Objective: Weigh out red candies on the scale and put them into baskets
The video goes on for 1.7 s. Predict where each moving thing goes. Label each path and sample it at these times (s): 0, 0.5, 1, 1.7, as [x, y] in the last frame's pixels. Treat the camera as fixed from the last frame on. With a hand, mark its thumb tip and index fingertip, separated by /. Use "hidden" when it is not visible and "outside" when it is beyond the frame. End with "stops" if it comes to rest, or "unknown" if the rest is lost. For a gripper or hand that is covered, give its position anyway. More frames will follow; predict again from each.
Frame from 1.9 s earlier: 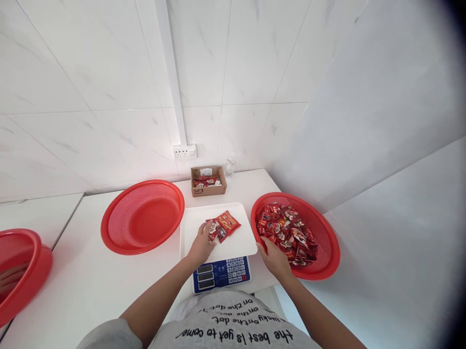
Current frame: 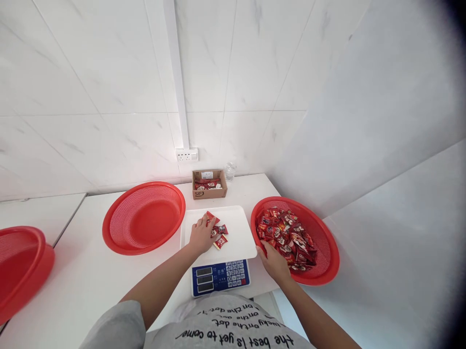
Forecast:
large red-orange snack packet: [210, 219] [209, 222] [209, 225] [152, 214]
small red and white candy: hidden [206, 226] [201, 223] [142, 221]
left hand: [217, 233]/[215, 218] [212, 230]/[203, 220] [209, 225]/[203, 223] [184, 217]/[178, 209]

